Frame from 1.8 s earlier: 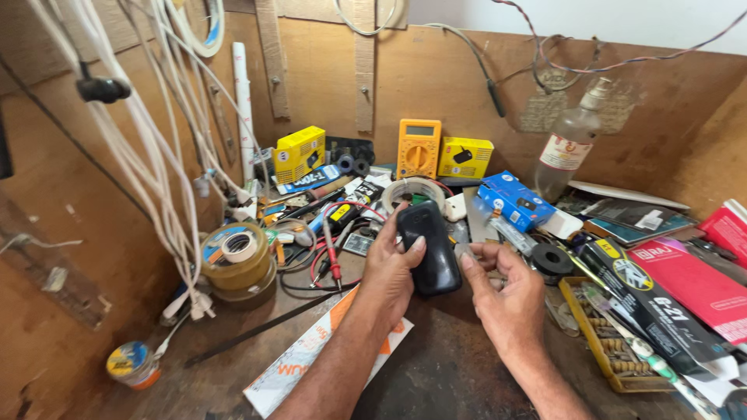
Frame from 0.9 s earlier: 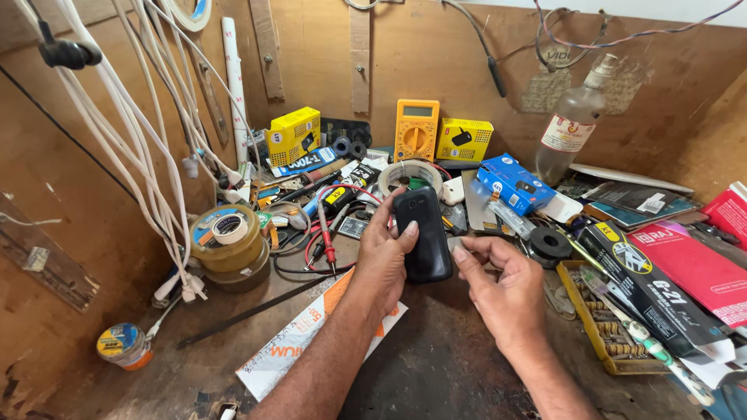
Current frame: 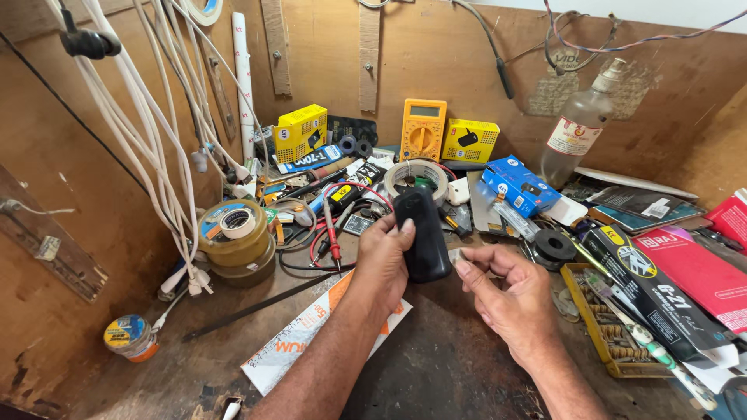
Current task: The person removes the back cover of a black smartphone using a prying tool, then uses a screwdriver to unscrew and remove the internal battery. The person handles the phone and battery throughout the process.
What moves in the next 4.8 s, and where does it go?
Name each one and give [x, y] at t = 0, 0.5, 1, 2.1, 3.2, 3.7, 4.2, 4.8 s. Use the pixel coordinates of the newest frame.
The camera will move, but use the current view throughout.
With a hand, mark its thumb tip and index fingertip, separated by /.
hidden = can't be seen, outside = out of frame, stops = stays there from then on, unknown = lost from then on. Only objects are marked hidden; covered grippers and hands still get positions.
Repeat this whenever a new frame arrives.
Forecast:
black phone back cover: [421, 236] [420, 233] [427, 238] [431, 245] [428, 237] [424, 234] [427, 229] [435, 227]
flat metal prying tool: [459, 258] [461, 263] [475, 250] [463, 265] [485, 294] [470, 275] [472, 279] [483, 289]
left hand: [413, 220]/[413, 210] [410, 217]/[411, 209] [421, 209]/[413, 202] [425, 220]/[424, 203] [408, 212]/[428, 207] [394, 201]/[437, 211] [391, 202]/[434, 207] [419, 204]/[424, 197]
right hand: [462, 266]/[459, 257] [462, 272]/[462, 264] [474, 256]/[475, 246] [462, 270]/[456, 261] [474, 272]/[471, 264] [463, 270]/[461, 268] [471, 267]/[460, 280] [479, 259]/[464, 277]

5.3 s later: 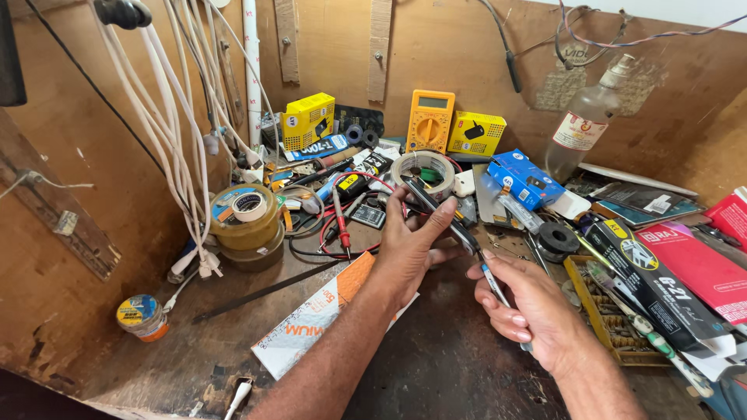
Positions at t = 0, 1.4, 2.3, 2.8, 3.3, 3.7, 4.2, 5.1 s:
black smartphone: [444, 219] [444, 223] [445, 226] [446, 220] [449, 225] [448, 227] [446, 226] [462, 233]
black phone back cover: [446, 218] [447, 219] [450, 221] [450, 217] [451, 221] [452, 222] [450, 220] [464, 233]
flat metal prying tool: [500, 294] [497, 254] [488, 262] [485, 261] [485, 261] [484, 262] [486, 263] [528, 277]
left hand: [448, 207]/[413, 186] [444, 199]/[420, 193] [450, 205]/[416, 193] [468, 222]/[415, 188] [478, 235]/[421, 189] [472, 230]/[423, 193] [466, 226]/[414, 193] [470, 250]/[437, 190]
right hand: [492, 255]/[475, 278] [494, 262]/[498, 249] [481, 265]/[490, 254] [480, 267]/[489, 261] [482, 269]/[491, 257] [480, 270]/[488, 261] [482, 266]/[490, 260] [501, 263]/[516, 258]

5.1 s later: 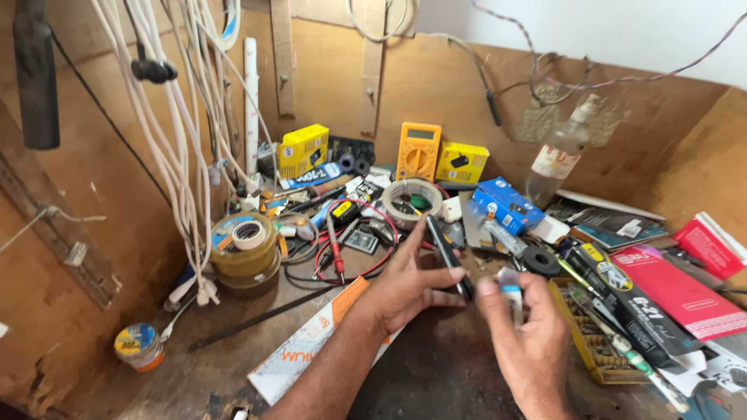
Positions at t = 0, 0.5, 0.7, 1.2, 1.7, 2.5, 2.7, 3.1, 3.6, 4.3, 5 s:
flat metal prying tool: [511, 297] [503, 307] [500, 313] [490, 322] [498, 321] [505, 301] [507, 299] [513, 289] [517, 278] [502, 260] [480, 269]
left hand: [457, 273]/[426, 216] [457, 278]/[439, 224] [458, 278]/[448, 224] [462, 270]/[451, 229] [462, 274]/[444, 229] [455, 277]/[442, 216] stops
right hand: [486, 285]/[500, 280] [470, 294]/[476, 276] [474, 291]/[479, 279] [469, 296]/[476, 287] [476, 294]/[484, 286] [452, 297]/[459, 285] [456, 294]/[462, 283] [457, 292]/[461, 284] [463, 290]/[469, 282] [499, 243]/[484, 261] [457, 233]/[461, 219]

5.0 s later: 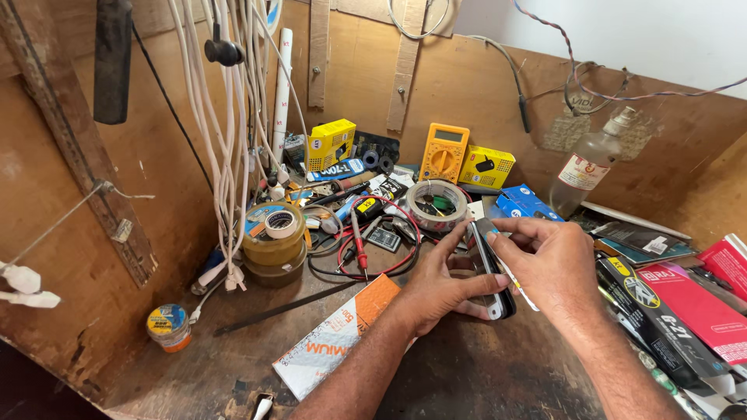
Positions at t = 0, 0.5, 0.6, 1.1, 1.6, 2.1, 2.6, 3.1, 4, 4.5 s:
black smartphone: [487, 268] [462, 246] [459, 246] [453, 263] [478, 272] [478, 271] [479, 266] [478, 268] [465, 269] [462, 274]
black phone back cover: [497, 266] hidden hidden hidden [499, 307] [504, 303] [501, 268] [514, 264] [551, 295] [551, 295]
flat metal prying tool: [514, 278] [488, 209] [487, 208] [478, 220] [469, 232] [506, 248] [543, 264] [532, 276] [581, 294] [520, 271]
left hand: [502, 284]/[472, 221] [490, 277]/[459, 226] [490, 278]/[466, 223] [491, 282]/[478, 233] [495, 277]/[461, 226] [498, 276]/[472, 227] [496, 275]/[454, 226] [493, 279]/[469, 222] [469, 254]/[471, 240] [440, 233]/[480, 244]
right hand: [492, 239]/[495, 225] [475, 238]/[479, 235] [473, 246]/[476, 241] [471, 258]/[469, 246] [473, 237]/[471, 225] [484, 243]/[481, 234] [541, 235]/[542, 233] [514, 262]/[505, 271] [560, 283]/[567, 298] [499, 265]/[500, 260]

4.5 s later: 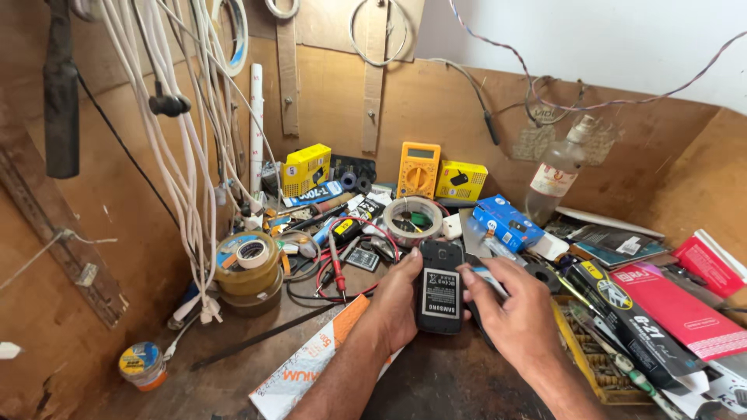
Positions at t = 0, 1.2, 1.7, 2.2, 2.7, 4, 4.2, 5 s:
black phone back cover: [479, 306] [479, 306] [487, 305] [499, 341] [511, 354] [497, 321] stops
Samsung phone battery: [440, 293] [494, 306] [487, 309] [491, 325] [494, 341] [498, 321] stops
flat metal prying tool: [490, 281] [516, 272] [516, 314] hidden hidden hidden hidden hidden
left hand: [415, 249]/[454, 256] [413, 250]/[449, 250] [410, 249]/[448, 259] [417, 253]/[445, 264] [436, 258]/[439, 255] [443, 298]/[445, 258] [445, 299]/[447, 259] [441, 286]/[445, 261]
right hand: [469, 276]/[471, 271] [496, 283]/[498, 278] [469, 317]/[507, 300] [475, 338]/[510, 321] [478, 354]/[509, 332] [486, 339]/[518, 323] stops

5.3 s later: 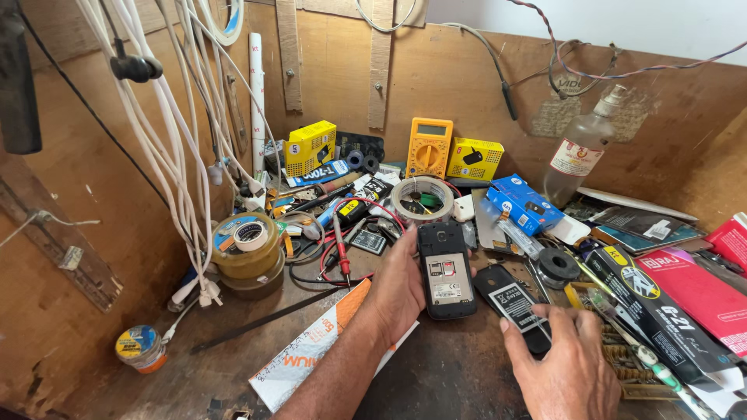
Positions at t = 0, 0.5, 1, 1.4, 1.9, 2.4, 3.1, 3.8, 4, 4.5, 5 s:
black smartphone: [446, 271] [442, 270] [443, 270] [454, 288] [454, 295] [454, 295] [454, 295] [454, 295] [452, 294] [452, 287] [425, 271]
flat metal prying tool: hidden hidden [524, 336] [516, 337] [529, 328] [522, 299] stops
slim yellow-green screwdriver: [596, 278] [596, 278] [596, 278] [596, 278] [596, 278] [589, 266] [580, 251] [552, 283] [551, 278] [550, 282] [569, 268]
left hand: [412, 226]/[454, 233] [393, 221]/[447, 224] [412, 231]/[448, 235] [439, 270]/[430, 232] [445, 273]/[435, 257] [447, 276]/[434, 257] [434, 290]/[431, 257] [442, 273]/[430, 259] [463, 280]/[419, 248] [464, 271]/[425, 253] [440, 253]/[440, 226]
right hand: [508, 328]/[540, 316] [507, 328]/[539, 312] [500, 327]/[534, 310] [496, 328]/[525, 302] [505, 324]/[521, 310] [539, 267]/[543, 263] [591, 273]/[604, 254] [533, 282]/[534, 284] [532, 278]/[533, 281] [534, 282]/[539, 274] [549, 265]/[567, 249]

